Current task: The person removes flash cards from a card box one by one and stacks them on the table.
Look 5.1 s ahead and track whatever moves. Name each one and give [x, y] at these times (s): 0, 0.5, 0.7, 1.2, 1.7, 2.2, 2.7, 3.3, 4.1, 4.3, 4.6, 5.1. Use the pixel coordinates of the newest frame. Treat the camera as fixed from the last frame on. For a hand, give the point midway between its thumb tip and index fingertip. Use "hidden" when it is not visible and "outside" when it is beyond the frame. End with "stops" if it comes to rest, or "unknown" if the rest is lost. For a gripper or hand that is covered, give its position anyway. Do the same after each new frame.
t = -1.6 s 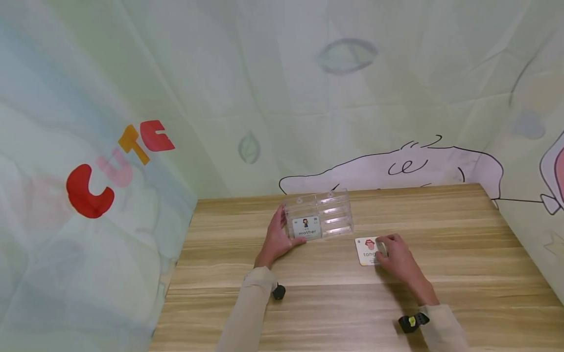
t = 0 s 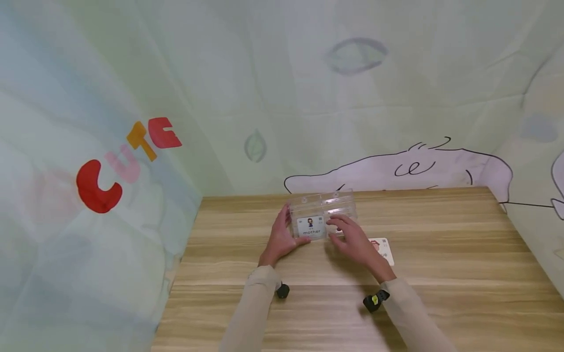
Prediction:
white "mother" flash card: [310, 227] [309, 227] [306, 227] [307, 228] [307, 227] [313, 222] [332, 220] [361, 229] [376, 249] stops
right hand: [316, 228] [308, 226] [306, 227] [301, 228] [302, 228] [310, 223] [326, 218] [355, 222] [370, 239] stops

